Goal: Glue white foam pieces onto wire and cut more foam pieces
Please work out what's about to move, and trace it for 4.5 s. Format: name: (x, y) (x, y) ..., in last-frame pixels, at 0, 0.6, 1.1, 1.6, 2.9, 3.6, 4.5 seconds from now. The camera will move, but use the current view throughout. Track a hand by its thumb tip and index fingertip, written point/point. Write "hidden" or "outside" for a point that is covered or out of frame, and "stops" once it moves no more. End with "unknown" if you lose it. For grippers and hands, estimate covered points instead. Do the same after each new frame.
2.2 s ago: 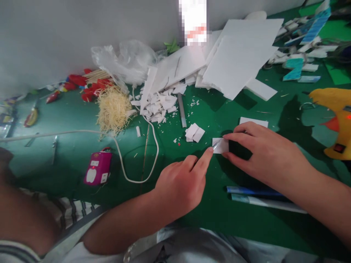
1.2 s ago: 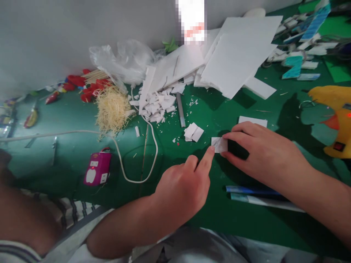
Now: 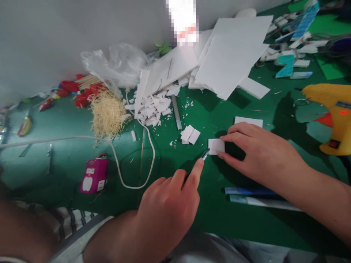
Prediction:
yellow utility knife: (203, 158) (195, 154) (202, 163) (209, 166) (210, 162) (206, 166) (204, 168)
left hand: (190, 179)/(200, 160) (182, 174)/(193, 154) (191, 177)/(200, 157) (197, 180)/(207, 162) (196, 180)/(208, 162) (189, 186)/(203, 165) (188, 189)/(202, 168)
right hand: (222, 147)/(223, 144) (222, 151)/(220, 141) (219, 152)/(215, 140) (221, 151)/(215, 144) stops

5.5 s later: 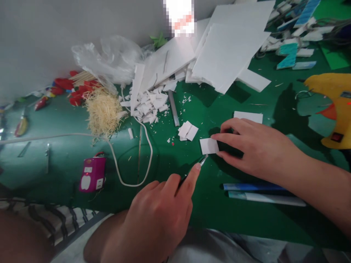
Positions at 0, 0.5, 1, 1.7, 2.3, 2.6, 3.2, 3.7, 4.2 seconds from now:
yellow utility knife: (200, 165) (209, 159) (209, 156) (210, 155) (210, 154) (200, 166) (199, 168) (197, 170) (193, 172)
left hand: (182, 188)/(196, 167) (194, 179)/(208, 158) (195, 174)/(208, 157) (197, 174)/(209, 156) (196, 173)/(209, 154) (192, 173)/(212, 153) (192, 172)/(211, 154) (191, 174)/(210, 156) (185, 177)/(205, 158)

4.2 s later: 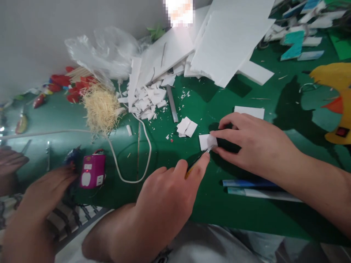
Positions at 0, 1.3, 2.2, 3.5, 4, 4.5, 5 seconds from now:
yellow utility knife: (192, 169) (190, 163) (182, 192) (182, 192) (182, 192) (190, 162) (199, 162)
small white foam piece: (208, 142) (210, 137) (206, 159) (211, 155) (212, 154) (212, 152) (212, 150)
tiny white foam triangle: hidden hidden (217, 160) (227, 120) (227, 117) stops
left hand: (183, 174)/(204, 155) (183, 168)/(184, 155) (206, 161)/(201, 162) (209, 157)/(206, 159) (204, 153)/(206, 147) (179, 177)/(182, 175) (186, 179)/(199, 158)
right hand: (216, 142)/(212, 137) (221, 137)/(208, 131) (210, 162)/(216, 165) (233, 120)/(227, 119) (222, 135)/(226, 131) (218, 154)/(218, 146) (217, 154)/(212, 140)

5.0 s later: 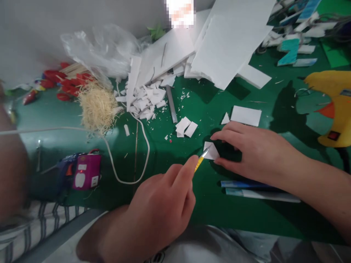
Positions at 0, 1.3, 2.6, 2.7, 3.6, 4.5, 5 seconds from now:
yellow utility knife: (199, 163) (206, 155) (203, 153) (203, 153) (201, 154) stops
right hand: (216, 155)/(211, 142) (212, 152)/(204, 145) (211, 152)/(204, 145) (211, 152)/(204, 144) (205, 152)/(198, 145) stops

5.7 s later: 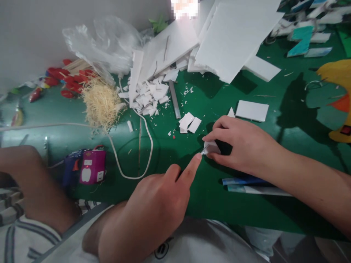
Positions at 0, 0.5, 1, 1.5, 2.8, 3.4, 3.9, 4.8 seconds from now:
yellow utility knife: (201, 155) (193, 162) (185, 170) (175, 186) stops
left hand: (178, 180)/(197, 156) (168, 184)/(192, 162) (191, 164)/(189, 162) (201, 147)/(200, 143) (211, 145)/(210, 140) (202, 144)/(209, 133) (210, 145)/(208, 143) (217, 153)/(205, 148)
right hand: (209, 148)/(202, 143) (212, 147)/(206, 143) (215, 146)/(209, 136) (215, 149)/(207, 140) (221, 146)/(203, 139) (219, 141)/(204, 133) (222, 142)/(204, 133) (221, 146)/(204, 140)

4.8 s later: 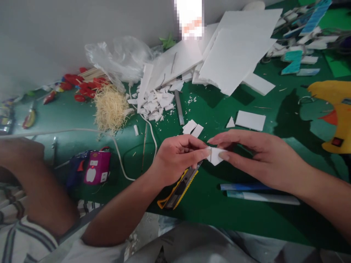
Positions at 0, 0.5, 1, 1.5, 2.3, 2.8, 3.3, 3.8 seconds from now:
yellow utility knife: (179, 187) (179, 187) (179, 187) (179, 187) (191, 154) (194, 151) (191, 147) (193, 154)
small white foam piece: (217, 156) (218, 159) (239, 140) (225, 134) (217, 142) (217, 143) (216, 145) (218, 142)
white foam scrap: (208, 155) (209, 156) (170, 130) hidden hidden hidden hidden hidden
left hand: (218, 157)/(207, 153) (220, 157)/(204, 156) (178, 127)/(172, 134) (181, 139)/(173, 141) (189, 156)/(195, 145) (190, 155)/(197, 145) (190, 152)/(192, 144) (183, 163)/(199, 150)
right hand: (222, 151)/(206, 145) (220, 154)/(207, 148) (233, 139)/(227, 127) (224, 139)/(218, 127) (222, 146)/(216, 134) (225, 145)/(217, 136) (221, 146)/(217, 137) (225, 143)/(218, 137)

